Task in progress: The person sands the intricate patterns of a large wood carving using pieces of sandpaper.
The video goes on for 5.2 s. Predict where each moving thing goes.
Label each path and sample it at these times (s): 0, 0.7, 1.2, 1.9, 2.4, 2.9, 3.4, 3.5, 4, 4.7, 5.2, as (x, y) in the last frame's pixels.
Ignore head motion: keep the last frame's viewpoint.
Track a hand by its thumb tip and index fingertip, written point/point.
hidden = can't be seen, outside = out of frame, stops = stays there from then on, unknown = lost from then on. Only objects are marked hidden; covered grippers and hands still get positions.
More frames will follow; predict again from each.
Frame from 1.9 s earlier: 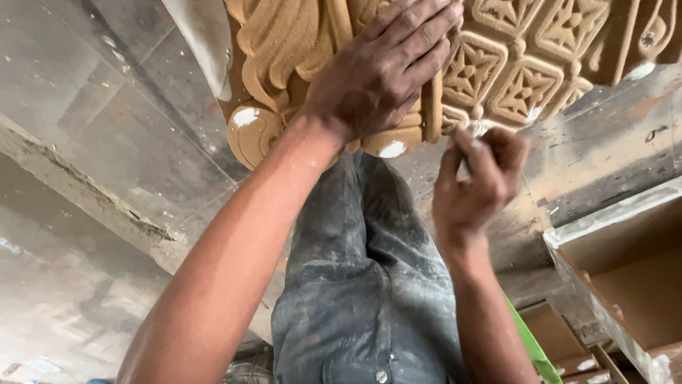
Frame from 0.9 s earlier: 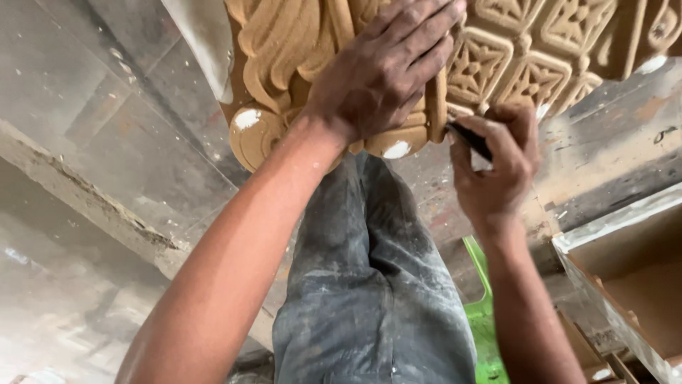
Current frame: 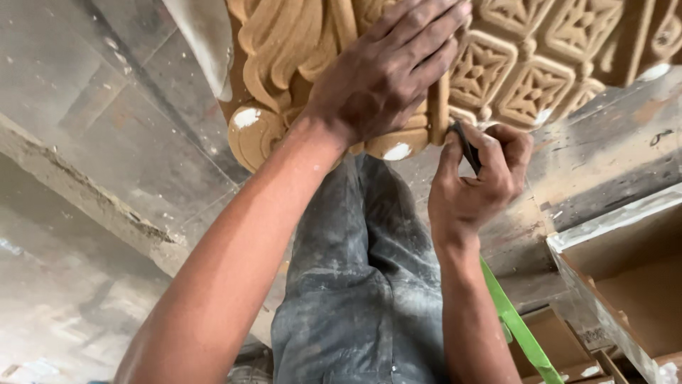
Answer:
folded dark sandpaper piece: (468, 146) (479, 152) (468, 141) (466, 136) (479, 153) (558, 140) (551, 139) (549, 135) (558, 133) (555, 130) (532, 139)
left hand: (424, 64)/(448, 34) (431, 60)/(456, 33) (422, 57)/(450, 32) (429, 56)/(455, 28) (419, 52)/(450, 28) (426, 58)/(458, 22) (501, 16)/(479, 25) (501, 19)/(487, 16) (498, 22)/(490, 16) (503, 11)/(494, 3) (499, 14)/(493, 1)
right hand: (451, 137)/(460, 125) (470, 123)/(473, 126) (462, 131)/(465, 128) (459, 125)/(466, 116) (459, 138)/(468, 126) (539, 124)/(557, 114) (542, 112)/(560, 105) (543, 112)/(560, 103) (544, 113)/(560, 109) (555, 101)/(571, 96) (527, 118)/(543, 113)

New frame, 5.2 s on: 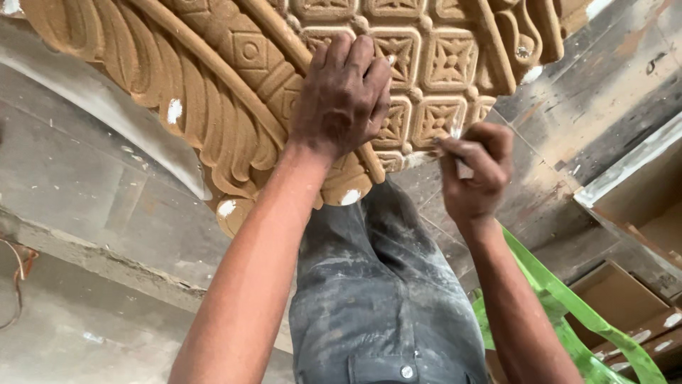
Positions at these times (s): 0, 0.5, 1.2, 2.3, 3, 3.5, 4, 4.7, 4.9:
folded dark sandpaper piece: (454, 158) (475, 151) (448, 144) (428, 134) (430, 144) (434, 135) (469, 123) (451, 123) (466, 120)
right hand: (445, 141)/(452, 136) (445, 144)/(452, 151) (420, 147)/(431, 154) (420, 126)/(425, 116) (428, 128)/(434, 114) (428, 120)/(436, 106) (457, 106)/(469, 99) (445, 107)/(459, 100) (454, 102)/(463, 100)

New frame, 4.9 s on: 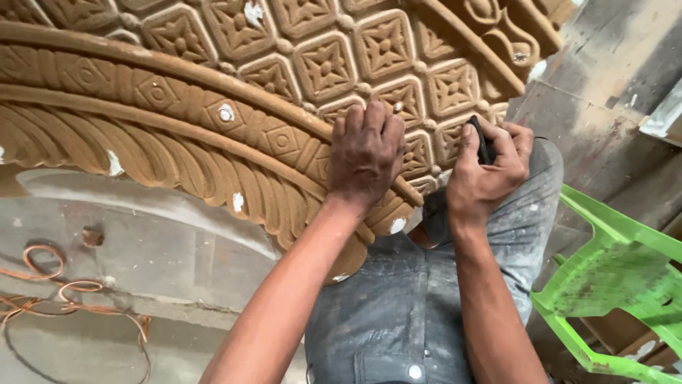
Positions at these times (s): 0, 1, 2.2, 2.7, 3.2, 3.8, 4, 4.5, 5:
folded dark sandpaper piece: (481, 141) (468, 149) (480, 155) (481, 155) (480, 160) (480, 169) (481, 166) (483, 157) (482, 163)
left hand: (392, 127)/(386, 132) (398, 133)/(391, 130) (413, 142)/(422, 119) (414, 139)/(424, 116) (411, 142)/(422, 118) (409, 140)/(422, 117) (410, 142)/(422, 120) (411, 137)/(422, 116) (412, 132)/(423, 112)
right hand: (464, 129)/(472, 123) (458, 134)/(469, 125) (463, 142)/(474, 130) (467, 138)/(478, 127) (467, 138)/(474, 134) (465, 148)/(473, 138) stops

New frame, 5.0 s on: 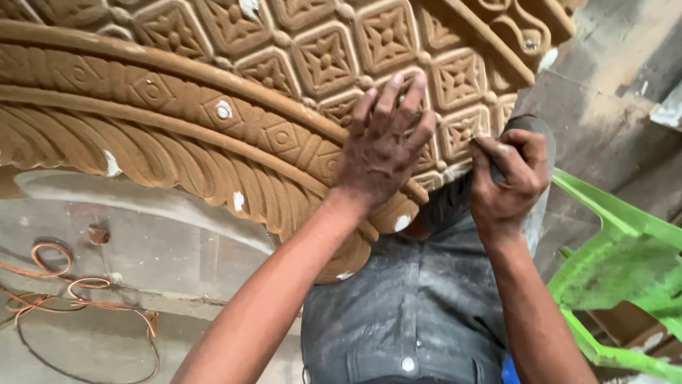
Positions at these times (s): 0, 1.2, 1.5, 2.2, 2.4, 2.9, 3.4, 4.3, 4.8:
folded dark sandpaper piece: (490, 161) (487, 163) (491, 149) (483, 152) (473, 159) (483, 154) (489, 143) (487, 137) (481, 132)
right hand: (472, 144)/(480, 136) (469, 141)/(478, 135) (473, 136)/(483, 129) (465, 140)/(474, 132) (462, 139)/(470, 130) (468, 137)/(475, 124) (478, 128)/(484, 117) (470, 130)/(472, 117) (462, 124)/(462, 114)

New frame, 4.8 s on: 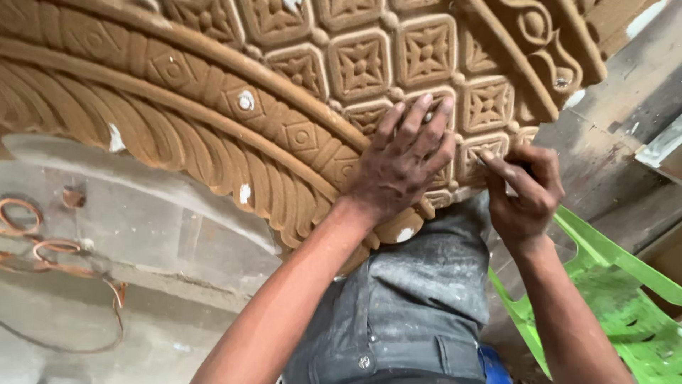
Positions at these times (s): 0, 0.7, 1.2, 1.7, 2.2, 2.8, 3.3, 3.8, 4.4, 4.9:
folded dark sandpaper piece: (498, 171) (535, 141) (523, 127) (512, 130) (512, 125) (491, 128) (478, 136) (491, 117) (529, 89) (521, 96)
left hand: (436, 155)/(449, 130) (401, 132)/(431, 118) (402, 118)/(417, 79) (402, 112)/(415, 78) (403, 112)/(414, 80) (400, 112)/(413, 80) (400, 111)/(414, 74) stops
right hand: (480, 158)/(483, 151) (511, 119)/(522, 111) (500, 116)/(512, 111) (490, 120)/(500, 114) (484, 127)/(491, 127) (474, 111)/(479, 109) (469, 106)/(473, 100) (471, 102)/(476, 100) (504, 78)/(511, 70) (507, 79)/(509, 74)

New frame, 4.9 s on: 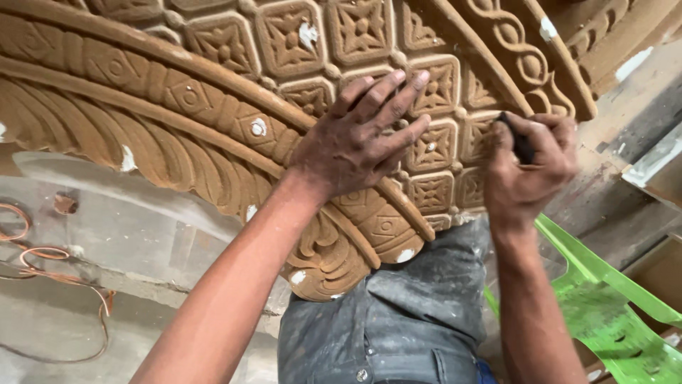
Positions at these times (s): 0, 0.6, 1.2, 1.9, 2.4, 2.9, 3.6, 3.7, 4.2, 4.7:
folded dark sandpaper piece: (518, 141) (509, 139) (501, 145) (511, 157) (510, 145) (508, 151) (509, 150) (509, 157) (504, 164) (504, 153)
right hand: (505, 125)/(507, 121) (490, 130)/(497, 125) (491, 131)/(499, 127) (495, 142)/(505, 130) (492, 133)/(499, 125) (497, 133)/(506, 125) (493, 139)/(501, 130) (495, 142)/(503, 133) (493, 150)/(499, 140) (493, 143)/(498, 139)

